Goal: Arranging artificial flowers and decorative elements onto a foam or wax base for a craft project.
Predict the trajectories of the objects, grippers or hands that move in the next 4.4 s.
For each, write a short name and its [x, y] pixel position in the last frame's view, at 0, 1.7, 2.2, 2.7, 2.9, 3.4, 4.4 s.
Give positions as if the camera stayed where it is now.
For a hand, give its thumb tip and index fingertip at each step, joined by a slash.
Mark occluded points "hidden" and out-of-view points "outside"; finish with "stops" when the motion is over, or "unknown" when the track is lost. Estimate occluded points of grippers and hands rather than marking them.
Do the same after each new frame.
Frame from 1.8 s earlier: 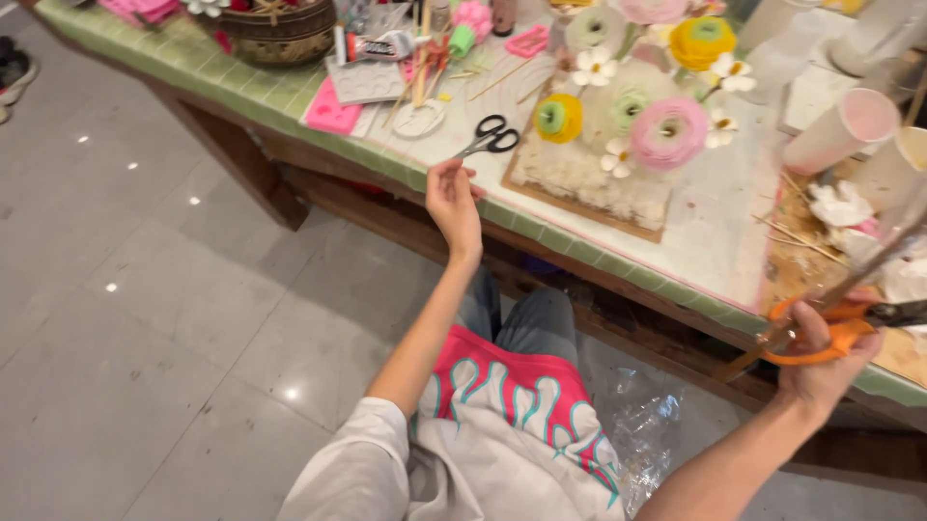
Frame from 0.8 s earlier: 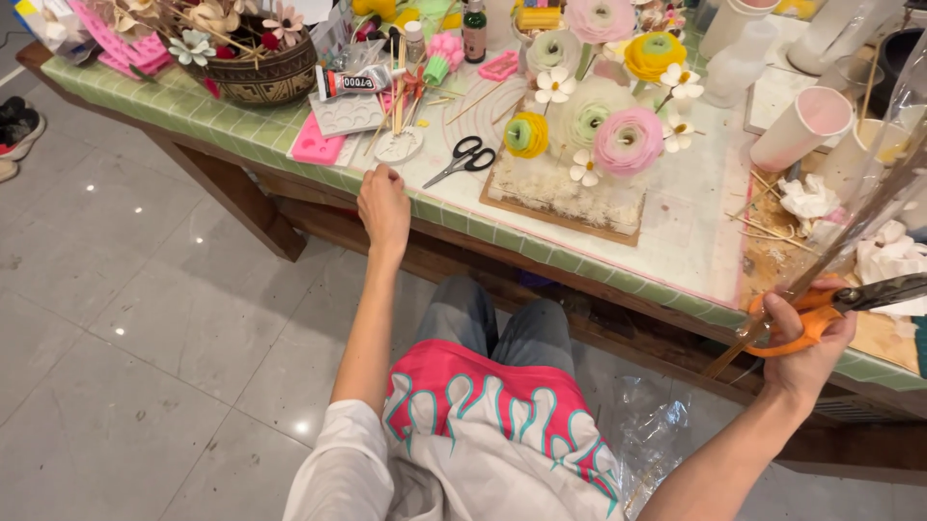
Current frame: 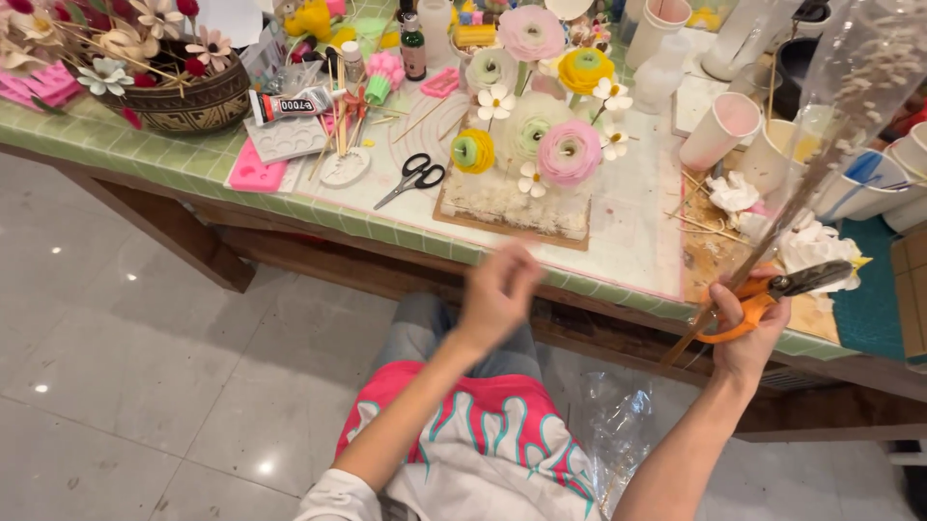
orange-handled shears: [763, 295] [753, 312] [697, 241] [773, 340] [640, 356] [551, 362] [508, 389]
dried flower bundle in clear wrap: [804, 195] [721, 185] [648, 196] [657, 214] stops
right hand: [716, 287]/[752, 273] [709, 323]/[731, 296] [678, 252]/[704, 229] [797, 319]/[773, 307] [683, 342]/[627, 325] [570, 341]/[529, 352] [502, 363]/[488, 379]

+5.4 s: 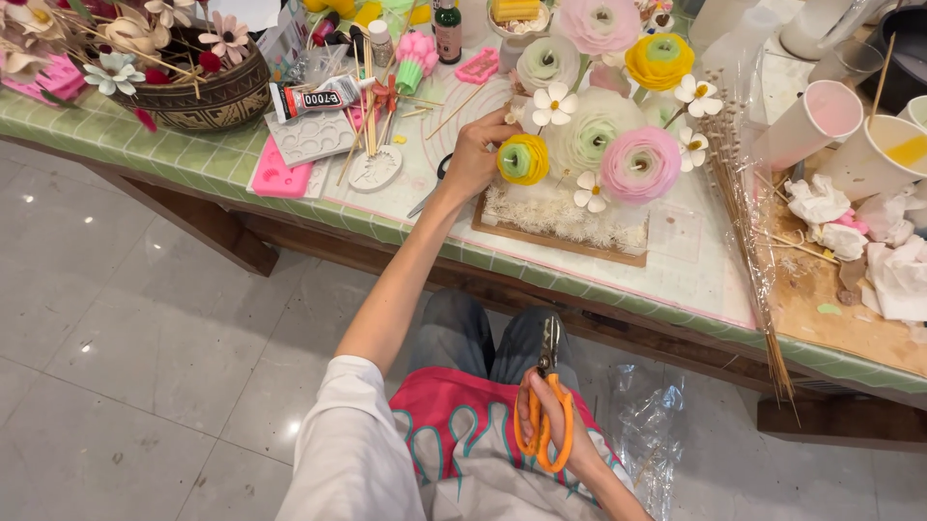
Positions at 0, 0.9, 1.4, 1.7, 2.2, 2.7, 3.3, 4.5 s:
right hand: [535, 373]/[525, 393] [529, 378]/[524, 400] [527, 379]/[526, 401] stops

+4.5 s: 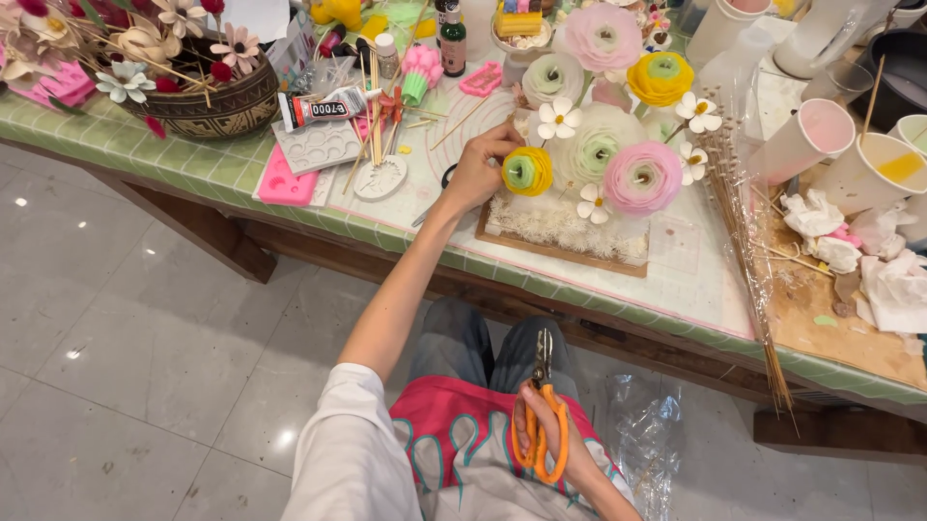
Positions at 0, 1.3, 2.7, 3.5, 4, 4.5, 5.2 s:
orange-handled shears: [542, 410] [544, 413] [722, 276] [712, 255] [718, 258] [716, 258] [710, 263]
red dried flower on a stem: [220, 71] [220, 71] [221, 67] [425, 160] [519, 220] [560, 210] [555, 208]
left hand: [528, 166]/[530, 160] [532, 173]/[537, 160] [240, 84]/[224, 60] [450, 155]/[426, 114] [524, 226]/[512, 202] [559, 233]/[553, 208] [554, 229]/[546, 208]
right hand: [524, 386]/[526, 413] [527, 388]/[526, 416] [733, 268]/[706, 268] [714, 235]/[697, 234] [724, 232]/[703, 237] stops

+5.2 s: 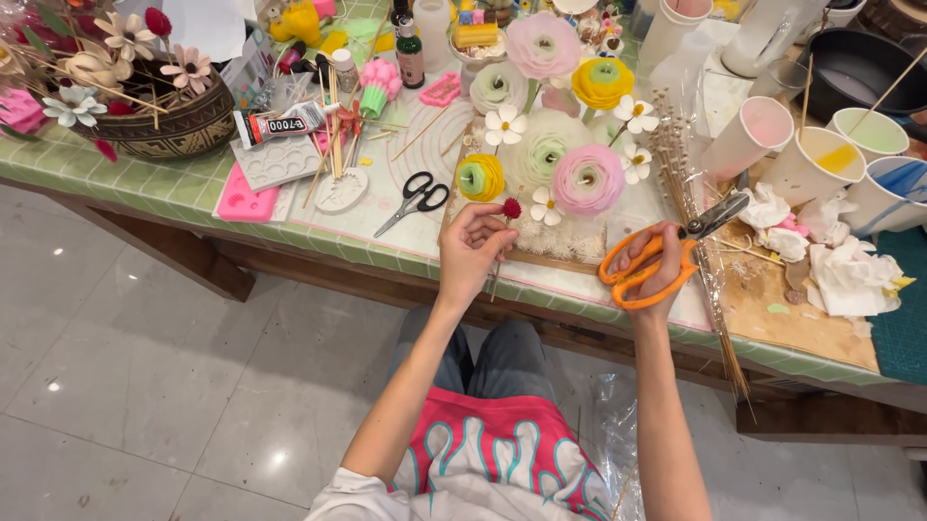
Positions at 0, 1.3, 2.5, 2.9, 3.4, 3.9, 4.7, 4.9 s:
orange-handled shears: [668, 253] [661, 259] [669, 280] stops
red dried flower on a stem: [511, 210] [605, 237] [689, 64] [692, 68] [656, 83] stops
left hand: [513, 230]/[504, 210] [601, 257]/[601, 248] [375, 196]/[373, 184] [391, 187]/[393, 179] [405, 187]/[409, 181] [412, 188]/[417, 183] stops
right hand: [673, 228]/[655, 233] [645, 266]/[684, 238] [638, 130]/[641, 117] [634, 140]/[637, 120] [622, 150]/[626, 136] [614, 151]/[618, 133] [618, 151]/[633, 132] [620, 149]/[629, 132]

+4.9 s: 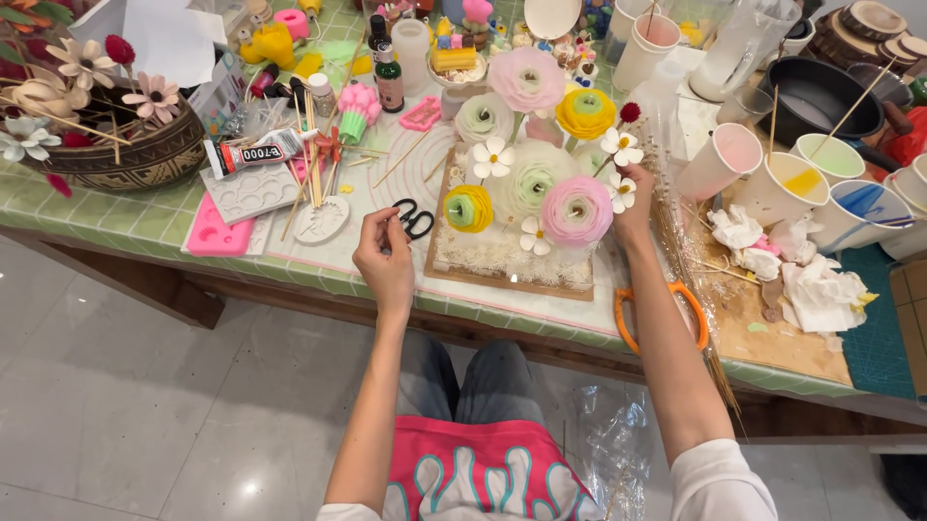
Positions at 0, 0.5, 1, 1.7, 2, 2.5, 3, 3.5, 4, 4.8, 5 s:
orange-handled shears: [652, 310] [652, 310] [652, 310] [652, 310] [652, 310] [652, 310] [652, 310] [652, 310] [627, 318] [589, 402] [580, 399]
red dried flower on a stem: [629, 113] [681, 94] [773, 148] [790, 201] [724, 202] [638, 231] [634, 231] [586, 288] [569, 295] [478, 302] [464, 303]
left hand: [395, 217]/[399, 212] [394, 219]/[398, 213] [391, 223]/[392, 217] [385, 231]/[387, 226] [396, 221]/[400, 216] [405, 217]/[407, 212] [402, 218]/[403, 212] [585, 300]/[584, 277] [571, 303]/[567, 296] [504, 309]/[508, 302] [490, 309]/[495, 302]
right hand: [600, 175]/[607, 158] [620, 157]/[622, 143] [680, 203]/[684, 196] [675, 261]/[678, 250] [627, 246]/[636, 245] [593, 259]/[601, 258] [599, 256]/[603, 251] [589, 296]/[590, 280] [613, 340]/[650, 296] [615, 398]/[552, 393] [600, 383]/[545, 390]

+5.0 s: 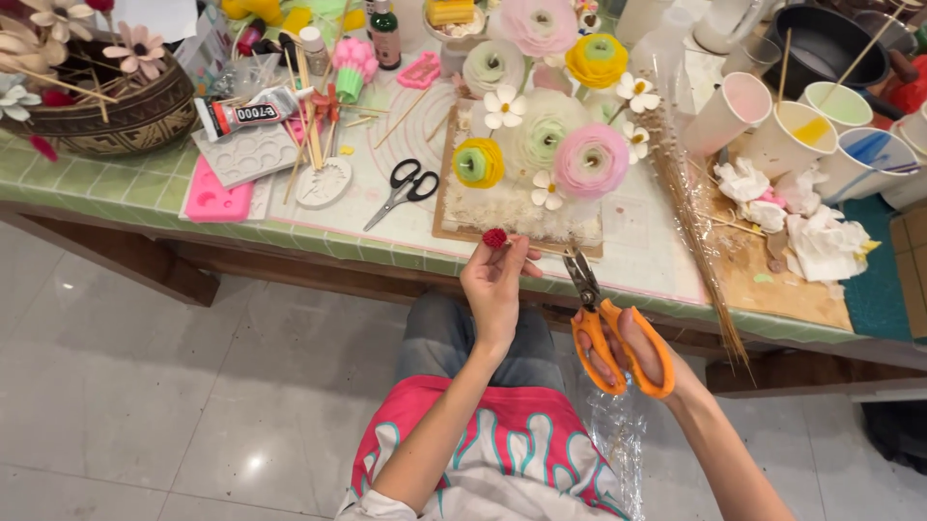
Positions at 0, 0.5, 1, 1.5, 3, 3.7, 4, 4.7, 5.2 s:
orange-handled shears: [608, 329] [572, 321] [566, 318] [578, 322] [651, 300] [676, 249] [674, 248] [670, 248] [667, 243]
red dried flower on a stem: [495, 239] [459, 253] [449, 243] [332, 60] [464, 59] [477, 74] [461, 85] [461, 101] [455, 87]
left hand: [522, 243]/[525, 237] [502, 253]/[505, 245] [501, 249]/[503, 241] [393, 98]/[395, 84] [462, 119]/[473, 112] [462, 134]/[470, 119] [462, 133]/[466, 120] [467, 136]/[468, 122] [473, 132]/[469, 122]
right hand: [634, 307]/[575, 322] [583, 295]/[536, 318] [585, 294]/[531, 317] [603, 293]/[546, 312] [699, 296]/[612, 284] [697, 218]/[661, 219] [694, 216]/[659, 217] [681, 221]/[652, 221] [682, 218]/[655, 211]

